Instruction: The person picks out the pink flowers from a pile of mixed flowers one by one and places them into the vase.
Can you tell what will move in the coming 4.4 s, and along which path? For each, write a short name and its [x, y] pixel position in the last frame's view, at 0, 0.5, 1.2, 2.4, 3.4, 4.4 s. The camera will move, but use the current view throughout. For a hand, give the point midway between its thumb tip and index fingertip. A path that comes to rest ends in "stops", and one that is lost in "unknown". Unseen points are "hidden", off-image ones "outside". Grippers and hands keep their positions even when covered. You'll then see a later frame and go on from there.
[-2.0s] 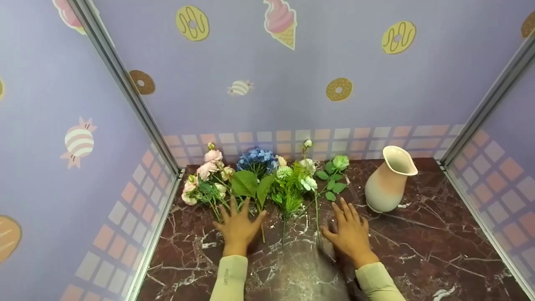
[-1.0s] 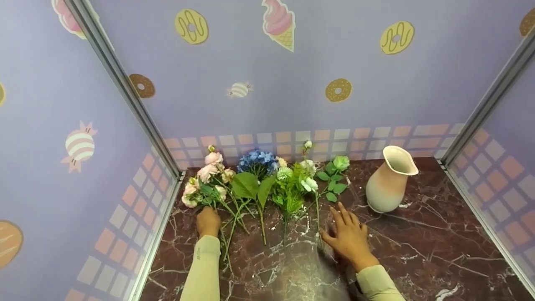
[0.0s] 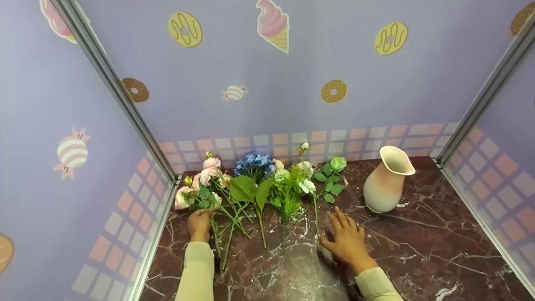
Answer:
pink rose stem with bud: [195, 196] [191, 192] [195, 182] [274, 180] [287, 184] [333, 125]
left hand: [209, 207] [207, 201] [208, 188] [288, 186] [298, 186] [298, 215]
right hand: [322, 222] [320, 223] [318, 223] [295, 202] [306, 203] [359, 129]

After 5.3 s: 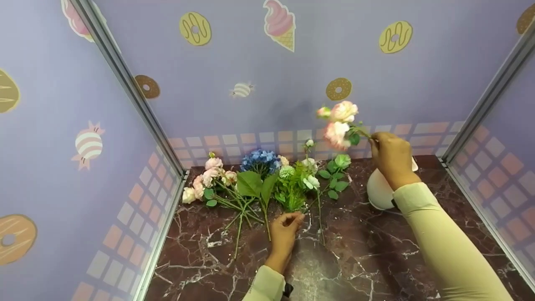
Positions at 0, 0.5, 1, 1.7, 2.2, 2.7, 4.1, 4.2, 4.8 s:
pink rose stem with bud: [347, 126] [377, 133] [398, 133] stops
peach-pink rose stem: [206, 190] [206, 190] [206, 190] [206, 190] [206, 189] [199, 188] [205, 156] [213, 157] [268, 176]
left hand: [300, 212] [295, 212] [252, 197] [230, 200] [225, 198] [220, 193] [225, 174] [233, 175] [291, 192]
right hand: [369, 135] [385, 149] [362, 181] [322, 219] [320, 228] [317, 230] [315, 228] [311, 221] [299, 201]

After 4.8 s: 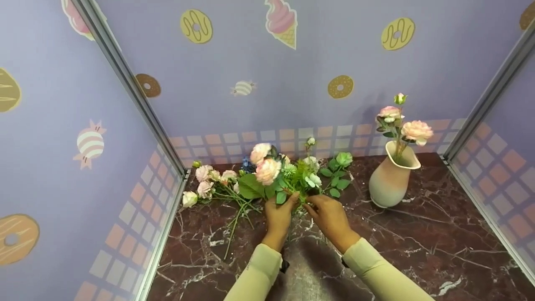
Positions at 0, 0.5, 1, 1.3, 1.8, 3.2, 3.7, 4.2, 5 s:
peach-pink rose stem: [272, 175] [280, 175] [291, 177] [331, 134] [381, 107] [396, 135] stops
left hand: [294, 190] [300, 189] [312, 192] [308, 197] [298, 205] [257, 197] [232, 197] [239, 193] [229, 190]
right hand: [301, 200] [306, 196] [317, 191] [355, 159] [392, 138] [370, 182] [347, 204] [328, 218] [323, 226]

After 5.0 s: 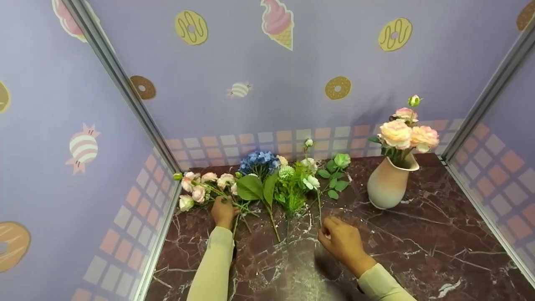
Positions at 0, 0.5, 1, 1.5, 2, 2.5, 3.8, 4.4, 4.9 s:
pale pink rose stem with bud: [202, 187] [199, 175] [201, 173] [208, 183] [202, 174] [201, 181] [221, 188] stops
pale pink rose stem with bud: [227, 181] [227, 181] [237, 184] [247, 188] [249, 187] [254, 193] [256, 199] [250, 185] [256, 186]
left hand: [226, 193] [219, 187] [220, 182] [222, 190] [225, 184] [224, 192] [249, 198] [251, 195] [257, 196]
right hand: [321, 229] [320, 230] [319, 230] [319, 232] [313, 226] [312, 231] [291, 249] [295, 242] [287, 237]

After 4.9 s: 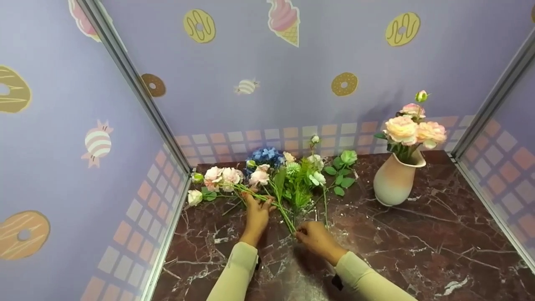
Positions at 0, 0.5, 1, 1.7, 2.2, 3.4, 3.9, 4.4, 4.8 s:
pale pink rose stem with bud: [228, 183] [225, 193] [231, 207] [231, 207] [231, 188] [233, 185] [260, 170] [261, 168] [264, 172]
pale pink rose stem with bud: [262, 181] [263, 178] [260, 179] [258, 177] [256, 175] [258, 164] [299, 169] [290, 168] [297, 170]
left hand: [263, 191] [264, 192] [262, 190] [262, 190] [262, 189] [267, 192] [279, 196] [280, 195] [286, 201]
right hand: [293, 232] [288, 227] [287, 226] [286, 226] [284, 226] [285, 213] [294, 206] [291, 206] [281, 193]

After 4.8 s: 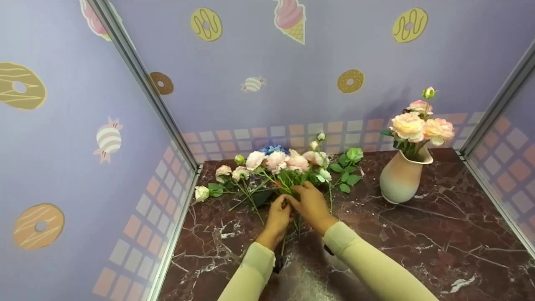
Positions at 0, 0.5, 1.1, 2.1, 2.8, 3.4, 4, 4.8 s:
pale pink rose stem with bud: [270, 169] [277, 167] [283, 162] [256, 168] [279, 165] [369, 121] [382, 126] [370, 132]
pale pink rose stem with bud: [303, 166] [304, 168] [314, 180] [327, 205] stops
left hand: [291, 197] [291, 196] [286, 195] [284, 185] [298, 184] [288, 192] [286, 197] [285, 198]
right hand: [287, 189] [285, 189] [282, 181] [287, 189] [303, 186] [387, 146] [403, 145] [398, 145]

